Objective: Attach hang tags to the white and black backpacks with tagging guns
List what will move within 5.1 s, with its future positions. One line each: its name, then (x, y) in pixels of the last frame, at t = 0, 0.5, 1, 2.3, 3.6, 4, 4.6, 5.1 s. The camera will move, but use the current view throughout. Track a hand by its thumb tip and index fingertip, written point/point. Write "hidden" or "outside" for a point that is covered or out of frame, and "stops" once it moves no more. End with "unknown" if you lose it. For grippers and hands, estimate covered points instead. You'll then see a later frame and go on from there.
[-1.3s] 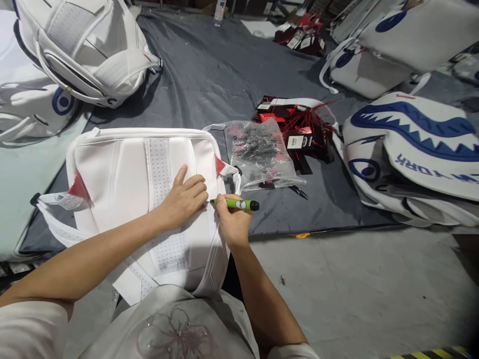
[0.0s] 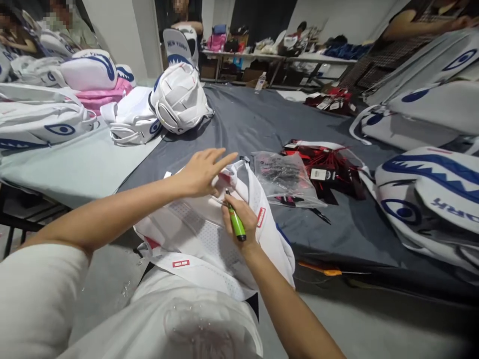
white shark-print backpack: (213, 234) (213, 224) (203, 220) (203, 213) (205, 213) stops
green pen-shaped tool with black cap: (236, 220) (231, 208) (237, 193) (224, 196) (225, 196) stops
right hand: (224, 212)/(220, 200) (222, 202)/(219, 193) (226, 191)/(228, 189) (219, 197)/(215, 193) stops

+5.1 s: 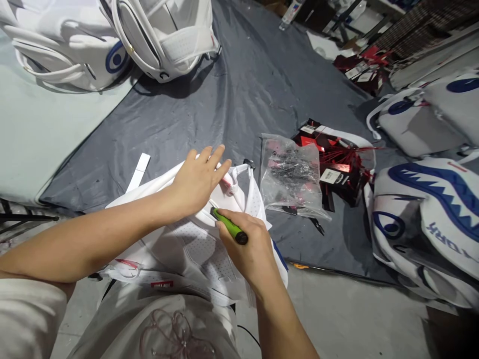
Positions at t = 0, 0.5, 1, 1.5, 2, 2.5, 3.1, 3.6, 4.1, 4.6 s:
white shark-print backpack: (195, 239) (202, 244) (205, 269) (206, 265) (199, 252) (199, 247) (197, 240) (196, 240) stops
green pen-shaped tool with black cap: (229, 225) (221, 225) (190, 244) (196, 231) (185, 215) (185, 213) (179, 209) (181, 212) (180, 212) (180, 216)
left hand: (210, 190)/(228, 161) (197, 193)/(228, 158) (157, 205)/(187, 149) (161, 197)/(167, 142) (161, 188)/(172, 142) (161, 186)/(175, 144) stops
right hand: (217, 221)/(212, 211) (211, 222)/(207, 212) (182, 244)/(175, 231) (186, 229)/(182, 216) (172, 212)/(169, 201) (173, 212)/(170, 201) (176, 213)/(169, 202) (178, 215)/(169, 205) (174, 213)/(164, 204) (174, 214)/(163, 203)

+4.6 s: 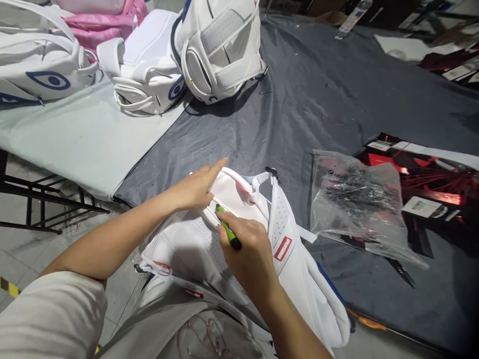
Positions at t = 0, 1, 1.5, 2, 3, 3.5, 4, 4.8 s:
white shark-print backpack: (239, 257) (238, 261) (234, 257) (234, 249) (222, 242) (224, 252) (230, 289) (213, 261)
green pen-shaped tool with black cap: (228, 227) (226, 223) (224, 222) (228, 225) hidden hidden hidden (288, 235)
small black and pink tag card: hidden hidden hidden hidden (364, 239) (350, 240) (306, 315) (223, 215)
left hand: (210, 194)/(224, 160) (209, 194)/(224, 160) (209, 194)/(224, 160) (210, 194)/(223, 158) (215, 186)/(219, 157) (218, 184)/(221, 157) (319, 313)/(285, 288) (192, 218)/(183, 192)
right hand: (222, 224)/(213, 213) (220, 223)/(213, 211) (220, 222)/(211, 210) (221, 223)/(213, 211) (360, 239)/(367, 241) (367, 262)/(355, 250) (353, 326)/(344, 306) (236, 222)/(227, 221)

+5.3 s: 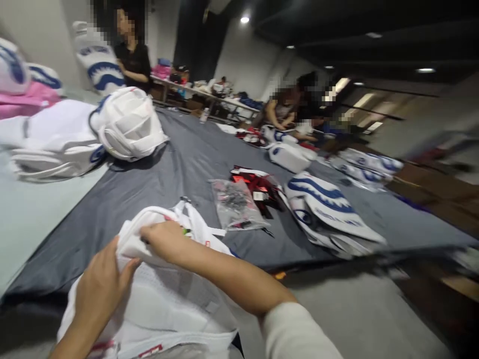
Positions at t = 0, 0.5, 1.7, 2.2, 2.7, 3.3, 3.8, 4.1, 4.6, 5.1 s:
white shark-print backpack: (153, 284) (178, 283) hidden hidden (336, 205) stops
white shark-print backpack: (129, 124) (129, 124) (129, 124) (138, 124) (172, 197) (171, 263) (175, 265) (174, 265) (178, 257) (173, 256)
green pen-shaped tool with black cap: (185, 231) (235, 240) hidden hidden hidden (213, 240) (228, 269) (229, 277) (229, 273) (228, 273)
left hand: (140, 257)/(123, 237) (135, 253)/(119, 239) (195, 200)/(192, 197) (161, 155)/(156, 138) (200, 218)/(195, 203) (190, 337)/(195, 311) (188, 197)/(186, 173) (189, 196)/(188, 182) (177, 177)/(179, 178) (210, 230)/(209, 220)
right hand: (148, 241)/(146, 239) (206, 247)/(201, 245) unknown

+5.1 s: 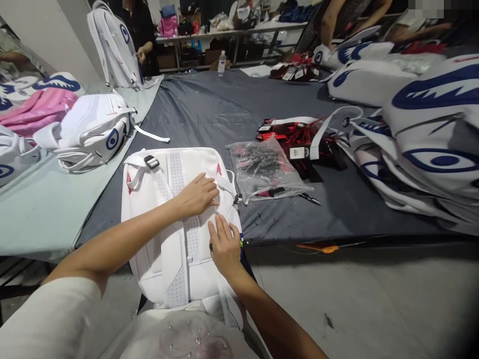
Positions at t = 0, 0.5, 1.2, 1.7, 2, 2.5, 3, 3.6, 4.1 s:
white shark-print backpack: (180, 227) (155, 230) (182, 223) (190, 225) (202, 222) (189, 224) (172, 235) (186, 231) (176, 238)
green pen-shaped tool with black cap: (238, 243) (253, 233) (239, 221) (240, 223) (217, 202) (215, 200) (215, 202) (249, 199) (226, 145)
left hand: (214, 200)/(214, 190) (240, 232)/(215, 215) (221, 206)/(208, 194) (209, 198)/(207, 197) (207, 196)/(205, 199) (205, 198)/(203, 200) (205, 199)/(200, 203) (200, 190)/(202, 187) (177, 168)/(167, 149)
right hand: (216, 234)/(208, 222) (243, 222)/(245, 201) (228, 212)/(232, 206) (238, 210)/(233, 197) (216, 197)/(212, 196) (214, 201)/(210, 199) (215, 202)/(207, 198) (210, 193)/(208, 196) (184, 146)/(186, 151)

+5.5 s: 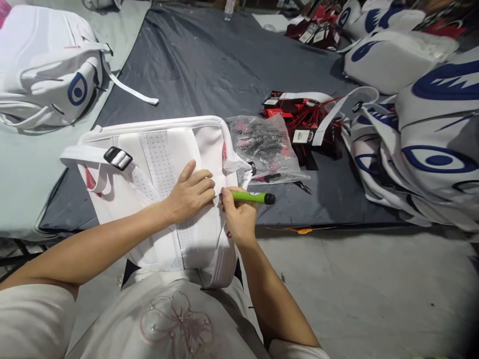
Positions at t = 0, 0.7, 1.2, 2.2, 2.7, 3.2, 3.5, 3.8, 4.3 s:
white shark-print backpack: (161, 197) (161, 197) (157, 197) (160, 196) (168, 205) (161, 279) (182, 268) (195, 251) (191, 233)
green pen-shaped tool with black cap: (249, 196) (248, 191) (244, 188) (243, 183) (238, 192) (282, 338) (214, 281) (207, 269) (231, 224)
left hand: (215, 194)/(209, 196) (217, 194)/(208, 195) (215, 193)/(209, 194) (214, 191)/(210, 193) (206, 188)/(202, 179) (198, 249)/(175, 240) (174, 200)/(192, 169) (186, 191)/(204, 147) (195, 187)/(212, 154)
right hand: (223, 189)/(221, 195) (223, 184)/(221, 195) (223, 183)/(220, 195) (220, 180)/(217, 196) (220, 186)/(218, 194) (222, 269)/(206, 261) (193, 245)/(180, 237) (193, 240)/(179, 234) (211, 213)/(215, 194)

